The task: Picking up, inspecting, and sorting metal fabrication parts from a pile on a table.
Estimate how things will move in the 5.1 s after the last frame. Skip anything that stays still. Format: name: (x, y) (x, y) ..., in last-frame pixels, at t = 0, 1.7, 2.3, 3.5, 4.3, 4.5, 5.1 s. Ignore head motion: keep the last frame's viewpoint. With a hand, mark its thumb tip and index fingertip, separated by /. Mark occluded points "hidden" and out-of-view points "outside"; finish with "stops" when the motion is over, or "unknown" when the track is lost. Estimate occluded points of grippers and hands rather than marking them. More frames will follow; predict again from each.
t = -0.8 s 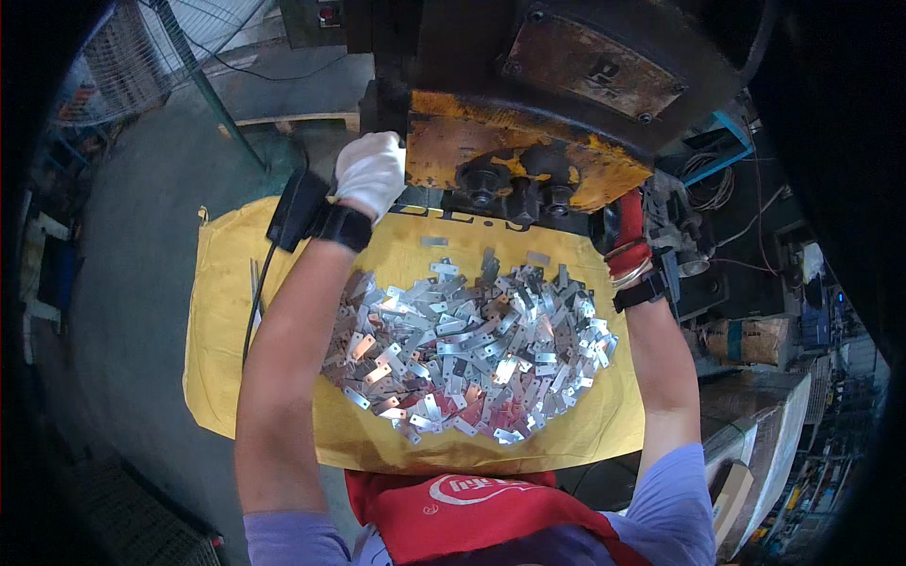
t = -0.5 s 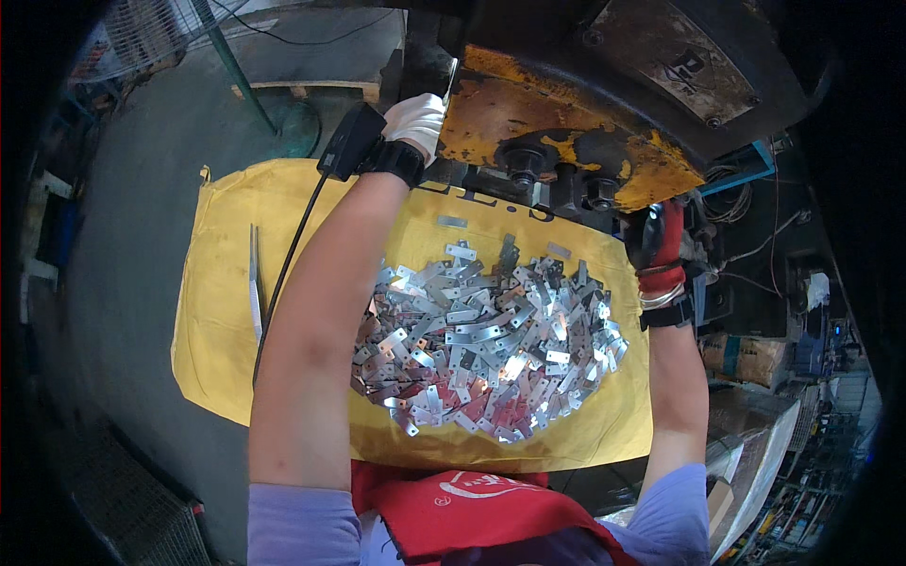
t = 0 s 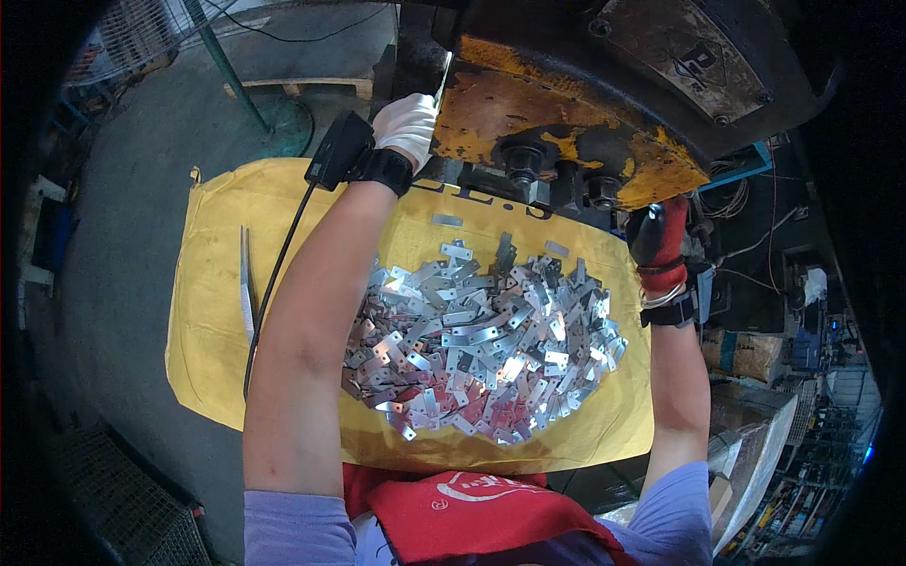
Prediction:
long metal tweezers: hidden (688, 309) (689, 312) (508, 511) (600, 320) (608, 310) (618, 312)
left hand: (434, 116)/(427, 119) (435, 119)/(423, 96) (450, 98)/(443, 97) (513, 471)/(509, 462) (433, 311)/(426, 288) (490, 299)/(494, 265) (471, 279)/(489, 258)
right hand: (657, 192)/(647, 172) (715, 349)/(703, 321) (720, 359)/(708, 334) (523, 494)/(493, 467) (615, 289)/(580, 261) (630, 297)/(587, 263) (646, 283)/(612, 252)

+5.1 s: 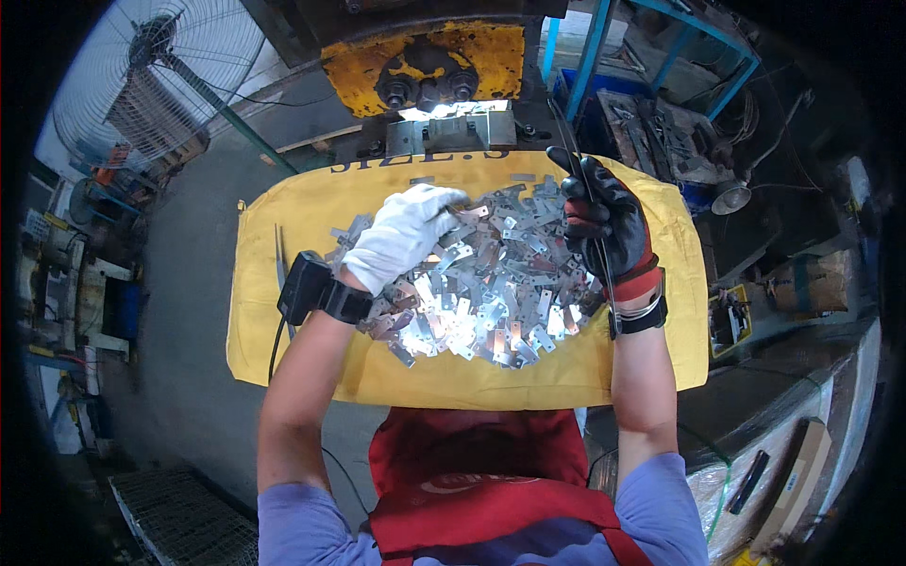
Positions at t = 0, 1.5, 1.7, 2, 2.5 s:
long metal tweezers: (589, 209) (509, 216) (510, 210) (503, 219) (506, 218)
small metal plate with holes: (473, 214) (447, 207) (453, 205) (467, 216) (465, 217)
left hand: (449, 220)/(461, 200) (442, 213)/(451, 207) (444, 212)/(455, 208) (448, 220)/(458, 219) (449, 217)/(452, 210)
right hand: (602, 170)/(558, 155) (492, 217)/(489, 219) stops

